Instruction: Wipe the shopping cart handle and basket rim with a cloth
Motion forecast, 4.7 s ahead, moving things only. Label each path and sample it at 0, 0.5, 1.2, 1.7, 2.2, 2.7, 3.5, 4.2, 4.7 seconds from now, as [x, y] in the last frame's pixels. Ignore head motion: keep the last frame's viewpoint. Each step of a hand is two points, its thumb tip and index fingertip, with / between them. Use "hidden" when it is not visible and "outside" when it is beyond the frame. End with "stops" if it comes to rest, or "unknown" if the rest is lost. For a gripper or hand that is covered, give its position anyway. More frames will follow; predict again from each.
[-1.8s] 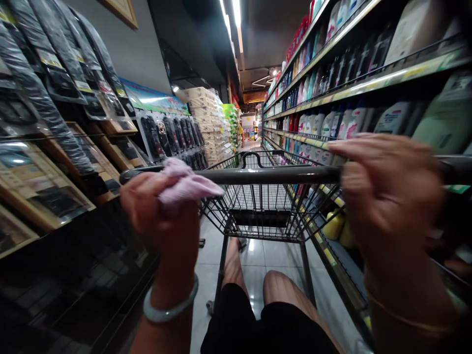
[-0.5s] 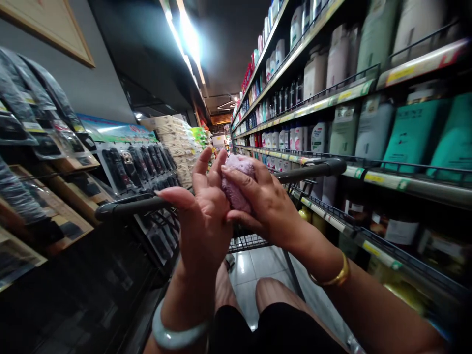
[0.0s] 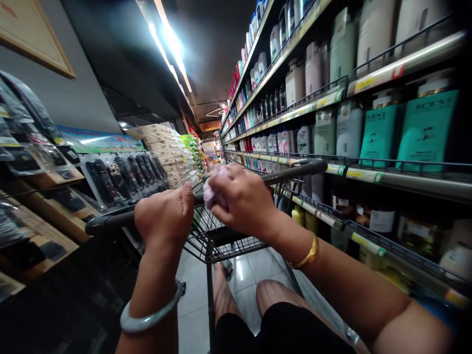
lilac cleaning cloth: [214, 186] [224, 190] [220, 195] [197, 198] [261, 184] [249, 175] [234, 171] [241, 168] [223, 178]
black wire shopping cart: [225, 218] [220, 217] [217, 225] [219, 232] [219, 233] [221, 228] [220, 218] [218, 209] [222, 207]
left hand: [189, 186]/[182, 204] [187, 186]/[184, 202] [189, 187]/[186, 200] [190, 192]/[188, 204] [190, 191]/[193, 203] [189, 184]/[191, 194] [207, 178]/[204, 185] [180, 184]/[169, 201] [198, 182]/[198, 190]
right hand: [216, 197]/[213, 184] [226, 191]/[225, 181] [228, 195]/[225, 186] [199, 198]/[196, 187] [258, 187]/[251, 172] [241, 171]/[239, 166] [222, 165]/[223, 164] [234, 163]/[233, 161] [216, 173]/[212, 171]

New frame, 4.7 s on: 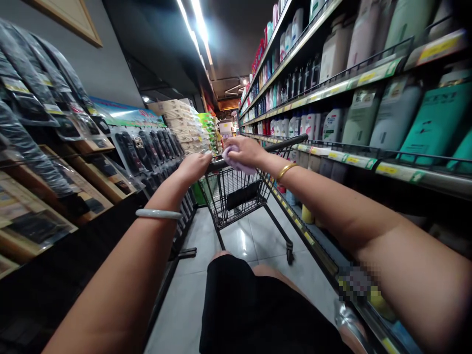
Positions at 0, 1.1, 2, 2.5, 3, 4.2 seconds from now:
lilac cleaning cloth: [236, 158] [262, 149] [259, 145] [270, 138] [291, 136] [285, 148]
black wire shopping cart: [232, 187] [229, 175] [231, 172] [230, 171] [224, 174] [224, 175]
left hand: [211, 160]/[211, 168] [227, 152]/[230, 155] [247, 169]/[244, 164] [254, 164]/[251, 169] [265, 162]/[263, 167] [262, 164]/[263, 165]
right hand: [230, 153]/[226, 150] [260, 145]/[256, 144] [261, 145]/[258, 143] [269, 143]/[269, 139] [287, 140]/[287, 134] [278, 158]/[274, 156]

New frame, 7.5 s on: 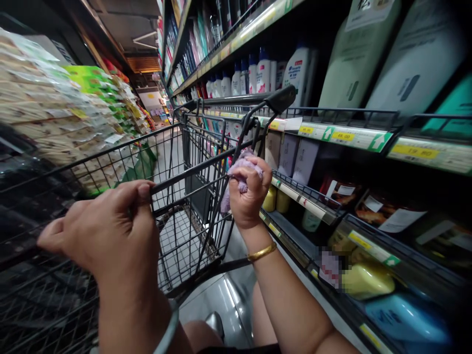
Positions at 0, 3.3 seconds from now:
lilac cleaning cloth: [240, 175] [222, 197]
black wire shopping cart: [136, 231] [146, 233]
left hand: [137, 187]/[152, 185] [148, 196]/[145, 177]
right hand: [236, 176]/[232, 174] [226, 191]/[225, 188]

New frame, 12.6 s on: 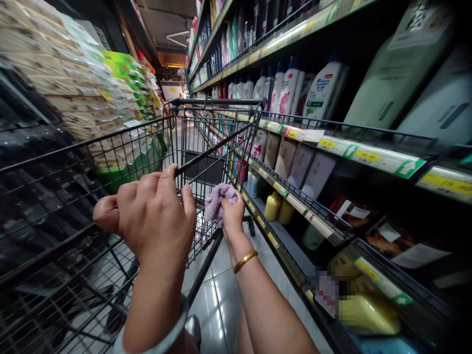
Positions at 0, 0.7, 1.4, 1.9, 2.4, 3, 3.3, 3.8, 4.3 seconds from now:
lilac cleaning cloth: hidden [205, 196] [211, 198] [211, 192] [206, 192] [200, 192] [187, 194] [190, 188] [184, 189]
black wire shopping cart: [136, 226] [135, 223] [138, 223] [132, 226] [131, 225] [124, 228] [118, 222] [129, 209] [141, 201]
left hand: [187, 187]/[173, 164] [185, 188]/[172, 164] [186, 186]/[176, 163] [183, 186]/[173, 166] [182, 187]/[172, 166] [165, 200]/[160, 171] [170, 185]/[157, 189] [177, 174]/[160, 183] [180, 168]/[172, 170]

